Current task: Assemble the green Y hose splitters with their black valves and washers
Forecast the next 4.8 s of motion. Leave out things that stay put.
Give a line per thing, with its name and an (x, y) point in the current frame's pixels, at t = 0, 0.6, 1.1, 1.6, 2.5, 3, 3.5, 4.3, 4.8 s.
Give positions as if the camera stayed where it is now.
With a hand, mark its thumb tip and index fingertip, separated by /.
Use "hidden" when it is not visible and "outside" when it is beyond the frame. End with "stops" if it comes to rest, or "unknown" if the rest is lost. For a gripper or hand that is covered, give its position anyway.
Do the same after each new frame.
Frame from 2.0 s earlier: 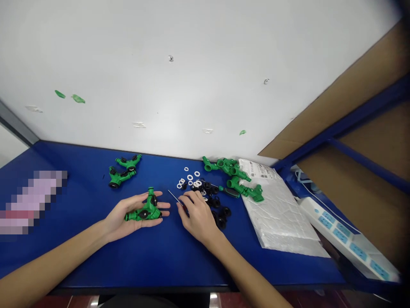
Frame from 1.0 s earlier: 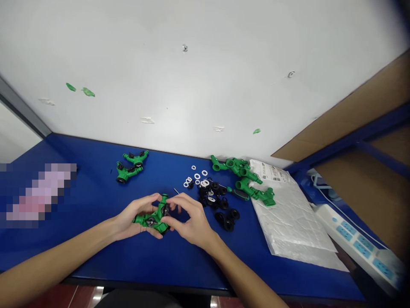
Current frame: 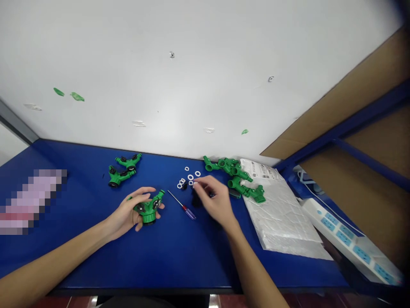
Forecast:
green Y hose splitter: (149, 208) (149, 205) (152, 202) (154, 201) (134, 171) stops
green Y hose splitter: (239, 187) (239, 187) (239, 187) (239, 187) (239, 187) (237, 184) (162, 208) (153, 195) (154, 196)
left hand: (153, 194)/(157, 191) (147, 187)/(158, 191) (160, 214)/(157, 198) (153, 187)/(153, 191) (137, 180)/(128, 183) (142, 188)/(136, 194) (165, 189)/(174, 200) (157, 196)/(148, 195) (157, 198)/(150, 196)
right hand: (196, 184)/(193, 184) (208, 185)/(206, 188) (167, 209)/(169, 188) (173, 198)/(171, 196) (243, 172)/(240, 171) (236, 182)/(232, 178) (170, 212)/(158, 206) (206, 192)/(203, 193) (213, 192)/(208, 195)

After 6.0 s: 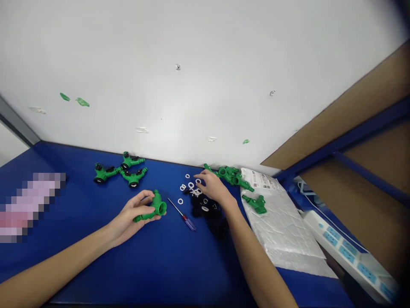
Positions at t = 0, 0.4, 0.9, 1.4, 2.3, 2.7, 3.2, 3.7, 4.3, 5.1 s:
green Y hose splitter: (155, 208) (155, 208) (151, 215) (155, 223) (153, 225) (147, 220) (146, 216) (146, 214) (147, 215) (150, 219)
white washer: (198, 181) (198, 183) hidden hidden (161, 225) (156, 215) (155, 210) (155, 209) (155, 210) (159, 215)
left hand: (157, 208)/(153, 200) (157, 206)/(154, 200) (157, 209)/(159, 200) (160, 219)/(167, 208) (160, 221)/(169, 205) (155, 207)/(160, 202) (152, 204)/(157, 199) (152, 205)/(156, 199) (153, 206)/(157, 199) (158, 210)/(160, 204)
right hand: (197, 183)/(192, 179) (197, 183)/(199, 186) (164, 215)/(159, 217) (161, 219)/(164, 214) (161, 225)/(165, 221) (184, 188)/(181, 186) (164, 213)/(157, 213) (190, 196)/(185, 195) (199, 197)/(197, 196) (175, 220)/(172, 213)

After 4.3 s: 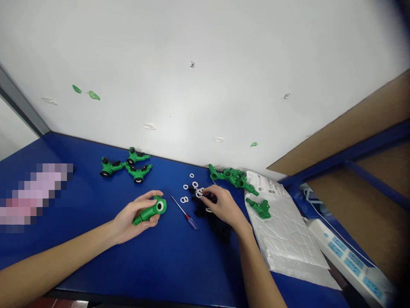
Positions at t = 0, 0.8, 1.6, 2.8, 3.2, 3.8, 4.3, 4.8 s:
green Y hose splitter: (152, 210) (155, 215) (151, 217) (153, 218) stops
black threaded adapter ring: hidden (180, 216) (165, 213) (166, 212) (169, 213) (167, 212) (167, 215) (167, 216)
left hand: (158, 202)/(161, 196) (163, 206)/(165, 200) (164, 206)/(165, 201) (165, 204)/(166, 209) (166, 205)/(167, 210) stops
right hand: (203, 196)/(201, 196) (180, 218)/(176, 211) (167, 220)/(158, 204) (161, 220)/(158, 206) (165, 223)/(162, 203) (162, 222)/(166, 212) (163, 228)/(163, 209) (163, 226)/(161, 212)

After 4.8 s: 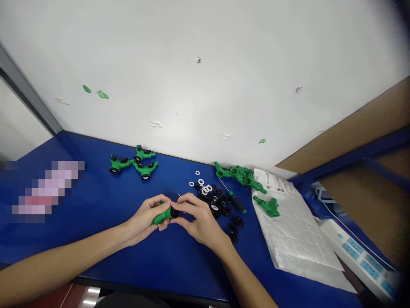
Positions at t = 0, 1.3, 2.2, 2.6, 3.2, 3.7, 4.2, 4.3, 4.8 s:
green Y hose splitter: (163, 215) (163, 214) (161, 215) (163, 217) (164, 216) (158, 207) (160, 215) (160, 216) (161, 224)
black threaded adapter ring: (174, 211) (174, 208) (174, 211) (174, 216) (175, 214) (169, 201) (171, 208) (172, 209) (174, 221)
white washer: hidden hidden (192, 196) (192, 196) (192, 196) (193, 196) (173, 209) (174, 209) (175, 221)
left hand: (174, 200)/(173, 208) (173, 200)/(172, 208) (174, 199)/(171, 207) (175, 209)/(172, 215) (173, 203)/(172, 211) (168, 191)/(166, 198) (171, 198)/(170, 204) (171, 199)/(169, 206) (174, 207)/(170, 216)
right hand: (170, 221)/(168, 207) (172, 213)/(171, 211) (172, 219)/(172, 207) (171, 219)/(175, 220) (184, 197)/(183, 209) (190, 195)/(188, 196) (176, 212)/(170, 211) (176, 212)/(174, 206) (172, 221)/(174, 211)

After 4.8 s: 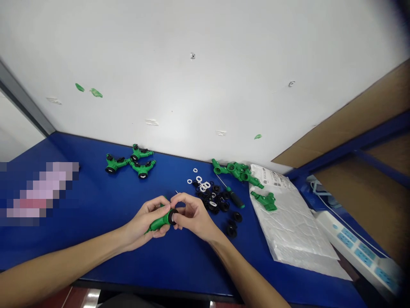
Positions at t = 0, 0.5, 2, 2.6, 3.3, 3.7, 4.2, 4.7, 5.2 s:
green Y hose splitter: (160, 222) (160, 225) (164, 216) (159, 215) (157, 211) (157, 213) (165, 221) (167, 198) (175, 199)
black threaded adapter ring: (173, 217) (173, 221) (176, 214) (170, 211) (167, 205) (165, 212) (173, 225) (179, 201) (182, 213)
white washer: (174, 217) (173, 223) (177, 215) (173, 211) (168, 206) (165, 213) hidden hidden hidden
left hand: (172, 204)/(169, 213) (173, 207)/(171, 216) (177, 203)/(173, 210) (170, 199)/(170, 206) (167, 202)/(165, 200) (167, 198)/(171, 192) (175, 211)/(174, 199) (170, 204)/(165, 176) (173, 210)/(174, 185)
right hand: (170, 217)/(172, 208) (173, 224)/(175, 212) (175, 214)/(177, 208) (170, 210)/(171, 205) (207, 189)/(202, 190) (199, 196)/(194, 198) (172, 224)/(177, 221) (202, 192)/(199, 189) (183, 207)/(172, 205)

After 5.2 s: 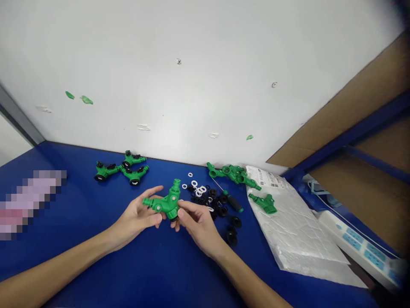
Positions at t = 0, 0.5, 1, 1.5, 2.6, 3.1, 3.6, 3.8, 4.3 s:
green Y hose splitter: (167, 204) (157, 204) (158, 206) (162, 218) (161, 226) (161, 232) (160, 230) stops
black threaded adapter ring: (174, 218) (165, 217) (168, 218) hidden (151, 227) (151, 230) (151, 229) hidden hidden
black valve knob: hidden hidden (196, 193) (177, 209) (171, 213) (170, 214) (170, 213) (170, 212) (171, 216)
left hand: (163, 215)/(166, 188) (165, 208)/(161, 197) (166, 211)/(162, 198) (172, 225)/(171, 202) (171, 232)/(164, 196) (169, 236)/(163, 198) (167, 239)/(161, 201) (173, 235)/(164, 203) (171, 244)/(168, 206)
right hand: (175, 212)/(164, 211) (200, 200)/(196, 196) (195, 193)/(192, 198) (177, 202)/(171, 205) (172, 214)/(170, 212) (170, 215)/(173, 223) (168, 216)/(172, 226) (168, 222)/(167, 214) (172, 225)/(169, 216)

